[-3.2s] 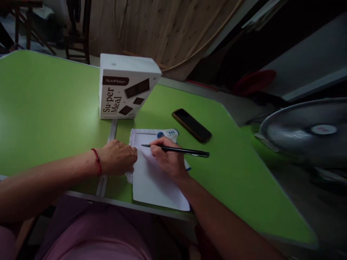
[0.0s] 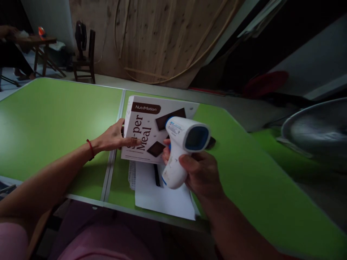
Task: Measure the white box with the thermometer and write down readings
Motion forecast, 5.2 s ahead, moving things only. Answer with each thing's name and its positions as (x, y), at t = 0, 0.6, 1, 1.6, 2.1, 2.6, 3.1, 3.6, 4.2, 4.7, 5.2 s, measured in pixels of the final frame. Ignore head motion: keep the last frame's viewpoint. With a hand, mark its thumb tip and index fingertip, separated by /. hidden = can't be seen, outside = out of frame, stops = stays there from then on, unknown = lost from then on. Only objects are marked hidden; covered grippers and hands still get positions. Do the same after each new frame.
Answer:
white Super Meal box: (156, 130) hidden hidden (127, 105) stops
white and blue infrared thermometer: (181, 147) (184, 146) (182, 146) (170, 149) (160, 147) stops
black pen: (157, 174) (157, 174) (157, 174) (157, 174) (138, 163) (165, 156) (167, 154) (166, 156) (170, 160) (166, 158) (165, 158)
right hand: (171, 153)/(166, 144) (170, 152)/(163, 148) (170, 152)/(166, 145) (161, 150)/(171, 156) (150, 157)/(138, 155) (156, 150)/(153, 149) (149, 148)/(147, 149) (148, 150)/(145, 150) (149, 155)/(150, 154) (146, 155)/(146, 158) (145, 155)/(145, 158)

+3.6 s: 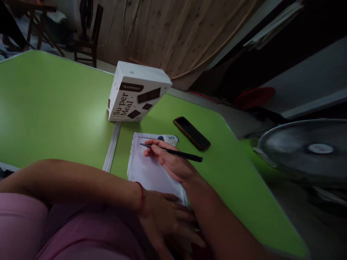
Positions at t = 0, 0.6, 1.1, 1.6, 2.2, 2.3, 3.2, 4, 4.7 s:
left hand: outside/(205, 244) (140, 195)/(153, 179) (141, 196)/(137, 167) (141, 201)/(138, 162) (141, 199)/(137, 164) stops
right hand: (150, 145)/(145, 144) (149, 149)/(150, 149) (146, 149)/(146, 152) (145, 149)/(144, 152) (145, 149)/(145, 153) (146, 149)/(145, 152) (148, 149)/(147, 152) stops

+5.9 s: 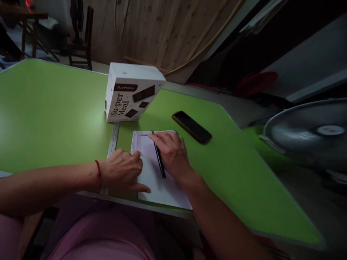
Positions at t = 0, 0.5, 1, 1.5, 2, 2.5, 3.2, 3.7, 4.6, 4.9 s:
white Super Meal box: (132, 94) (132, 95) (132, 96) (140, 103) (148, 109) (149, 110) (148, 110) (150, 111) (131, 98) (134, 100)
white and blue infrared thermometer: (175, 133) (169, 141) (169, 142) (185, 134) (181, 139) (164, 145) (163, 145) (164, 145) (171, 137) (172, 139)
black pen: (159, 155) (152, 157) (152, 157) (152, 157) (152, 157) (152, 157) (152, 157) (152, 157) (152, 157) (151, 153)
right hand: (155, 142)/(146, 137) (160, 146)/(172, 137) (163, 145)/(168, 151) (172, 135)/(172, 138) (169, 147)/(162, 146) (156, 148)/(153, 150) (156, 148)/(150, 149) (156, 152)/(156, 153) (162, 139)/(174, 137) (144, 146)/(146, 140)

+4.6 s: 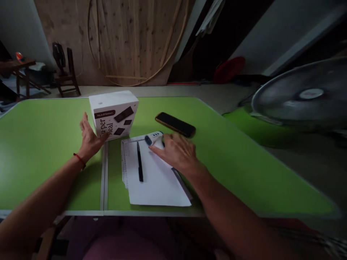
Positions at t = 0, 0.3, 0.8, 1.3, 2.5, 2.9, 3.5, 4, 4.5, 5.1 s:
black pen: (140, 162) (140, 162) (142, 152) (168, 142) (168, 166) (177, 168) (204, 173) (144, 152) (150, 149) (149, 157)
left hand: (108, 134)/(87, 110) (129, 148)/(111, 119) (138, 201)/(142, 173) (144, 204)/(149, 173) (150, 202)/(154, 177) (150, 202)/(154, 177) (149, 200)/(158, 185) (149, 200)/(157, 184) (149, 203)/(154, 181) (148, 204)/(154, 181)
right hand: (152, 145)/(162, 141) (137, 156)/(137, 150) (144, 152)/(135, 142) (159, 132)/(155, 132) (152, 157)/(152, 156) unknown

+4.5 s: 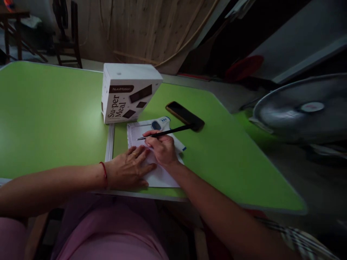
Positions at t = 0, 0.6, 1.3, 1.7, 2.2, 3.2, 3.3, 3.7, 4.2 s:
black pen: (166, 132) (164, 141) stops
right hand: (146, 138)/(146, 136) (143, 140)/(143, 142) (142, 141)/(143, 143) (143, 140)/(144, 143) stops

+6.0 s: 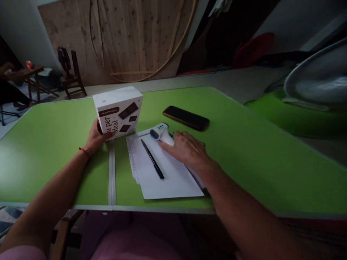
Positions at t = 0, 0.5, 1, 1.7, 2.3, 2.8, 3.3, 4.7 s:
white Super Meal box: (118, 115) (131, 119) (135, 122) (135, 123) (137, 123) (137, 123) (135, 123) hidden
white and blue infrared thermometer: (165, 136) (168, 128) (164, 145) (154, 155) (155, 154) (156, 154) (175, 145) (166, 143)
left hand: (115, 134)/(105, 121) (125, 138)/(121, 130) (129, 140)/(123, 134) (130, 141)/(122, 134) (131, 142)/(124, 135) stops
right hand: (158, 143)/(170, 142) (163, 135)/(171, 134) (161, 149)/(156, 150) (148, 156)/(145, 155) (149, 156)/(146, 157) (150, 155)/(145, 155) (167, 147)/(163, 148) (158, 146)/(161, 141)

